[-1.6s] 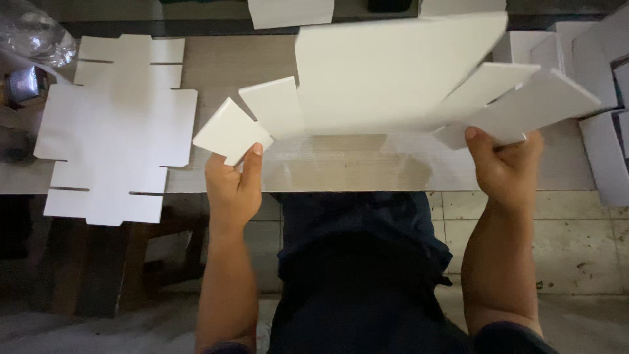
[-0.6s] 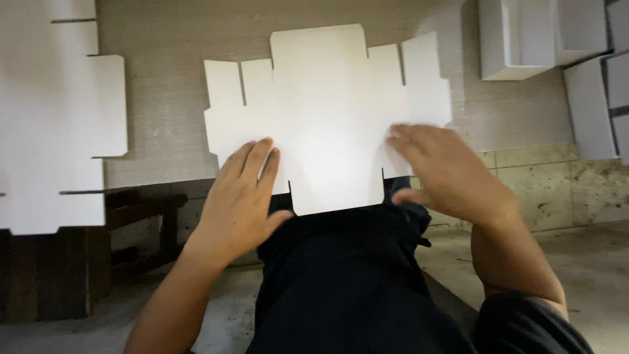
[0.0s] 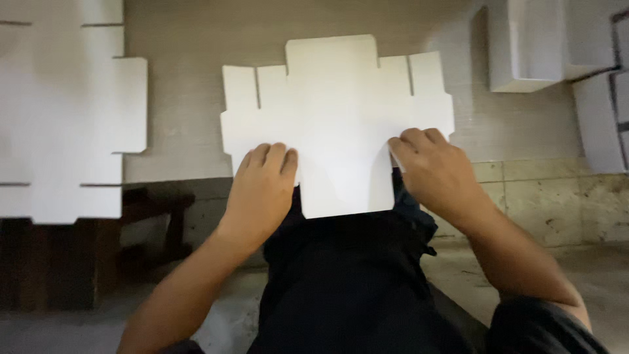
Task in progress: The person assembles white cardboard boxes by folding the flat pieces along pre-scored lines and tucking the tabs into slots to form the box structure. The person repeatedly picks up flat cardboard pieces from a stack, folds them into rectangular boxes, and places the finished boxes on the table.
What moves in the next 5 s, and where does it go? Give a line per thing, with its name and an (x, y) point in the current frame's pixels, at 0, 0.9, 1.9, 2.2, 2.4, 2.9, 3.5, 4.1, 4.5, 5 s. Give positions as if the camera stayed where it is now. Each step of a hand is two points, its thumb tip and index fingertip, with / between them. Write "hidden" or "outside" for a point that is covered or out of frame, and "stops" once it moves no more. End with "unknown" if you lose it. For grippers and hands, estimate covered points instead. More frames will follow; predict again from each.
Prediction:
white die-cut cardboard box blank: (339, 126) (338, 125) (339, 124) (337, 126) (341, 124) (338, 124) (337, 117) (335, 101) stops
left hand: (286, 169)/(292, 156) (265, 188)/(279, 161) (241, 190)/(260, 168) (286, 223)/(281, 171) (286, 220)/(284, 174) (296, 177)/(304, 158) (305, 148)/(305, 119) (313, 145)/(324, 117) (324, 161)/(325, 157) (322, 165)/(323, 163)
right hand: (406, 156)/(394, 145) (429, 182)/(425, 139) (436, 170)/(428, 143) (417, 223)/(409, 145) (389, 178)/(381, 158) (396, 177)/(382, 159) (388, 143)/(385, 120) (393, 134)/(385, 125) (377, 162)/(363, 148) (371, 156)/(366, 156)

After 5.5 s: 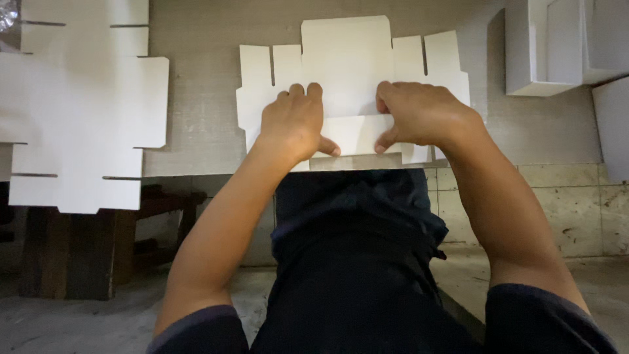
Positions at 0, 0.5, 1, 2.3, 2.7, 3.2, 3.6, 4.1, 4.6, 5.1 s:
white die-cut cardboard box blank: (351, 102) (351, 101) (350, 101) (350, 101) (347, 100) (353, 102) (349, 98) (350, 100) (353, 104) (361, 114)
left hand: (335, 150)/(312, 101) (333, 133)/(340, 123) (327, 132)/(340, 122) (336, 148)/(335, 139) (328, 134)/(340, 130) (339, 131)/(339, 134) (328, 112)/(338, 115) (339, 133)/(334, 138) (364, 173)/(379, 145) (336, 171)/(353, 173)
right hand: (382, 153)/(387, 112) (387, 149)/(387, 121) (382, 138)/(375, 121) (367, 146)/(365, 132) (377, 148)/(371, 131) (388, 127)/(384, 116) (378, 119)/(372, 113) (379, 144)/(375, 139) (471, 112)/(447, 107) (462, 176)/(441, 154)

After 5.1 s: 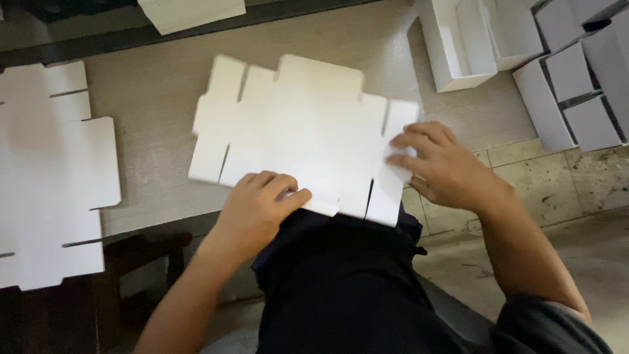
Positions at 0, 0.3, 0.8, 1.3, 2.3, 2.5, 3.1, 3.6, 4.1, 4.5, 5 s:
white die-cut cardboard box blank: (305, 138) (308, 134) (286, 103) (285, 103) (283, 104) (282, 105) (286, 103) (285, 108) (292, 106) (293, 106) (326, 134)
left hand: (290, 197)/(308, 194) (250, 171)/(262, 167) (283, 167)/(289, 153) (276, 163)/(290, 153) (278, 156)/(285, 151) (279, 157)/(284, 152) (284, 151)/(291, 149) (313, 183)/(292, 159) (314, 202)/(326, 188) (316, 204)/(326, 189) (287, 223)/(301, 220)
right hand: (413, 176)/(388, 161) (376, 213)/(366, 204) (308, 161)/(308, 143) (312, 150)/(309, 147) (319, 158)/(312, 152) (316, 173)/(319, 164) (319, 146)/(318, 143) (357, 126)/(339, 120) (379, 186)/(369, 173) (363, 201)/(362, 174) (388, 155)/(390, 133)

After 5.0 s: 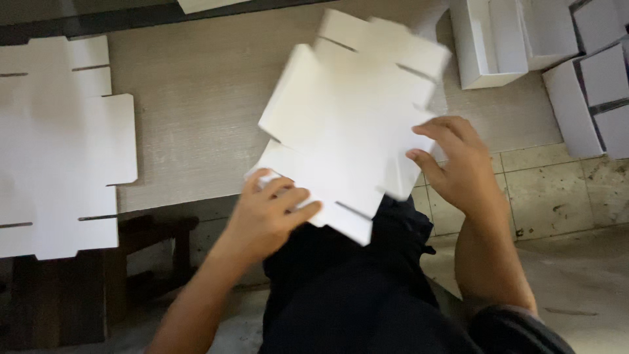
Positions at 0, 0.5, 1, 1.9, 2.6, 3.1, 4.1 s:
white die-cut cardboard box blank: (350, 123) (327, 139) (326, 136) (328, 134) (326, 131) (326, 134) (321, 126)
left hand: (304, 210)/(317, 208) (205, 169)/(222, 152) (265, 200)/(281, 173) (278, 183)/(283, 169) (269, 158)/(275, 147) (253, 196)/(277, 169) (255, 208)/(262, 163)
right hand: (411, 148)/(415, 126) (420, 150)/(418, 133) (407, 185)/(398, 137) (388, 160)/(381, 145) (388, 136)/(382, 126) (421, 180)/(398, 134) (417, 181)/(406, 140)

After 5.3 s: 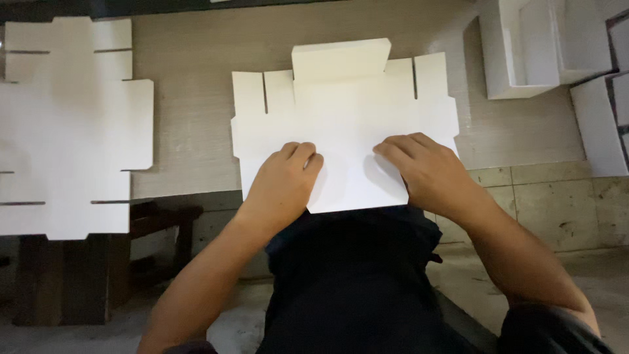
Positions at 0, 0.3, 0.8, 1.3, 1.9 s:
white die-cut cardboard box blank: (346, 126) (345, 124) (347, 108) (346, 95) (345, 97)
left hand: (306, 172)/(317, 163) (311, 145)/(296, 119) (325, 130)/(331, 95) (337, 162)/(338, 154) (334, 145)/(304, 93)
right hand: (393, 172)/(380, 153) (390, 131)/(401, 123) (392, 128)/(388, 122) (376, 161)/(369, 151) (372, 141)/(382, 98)

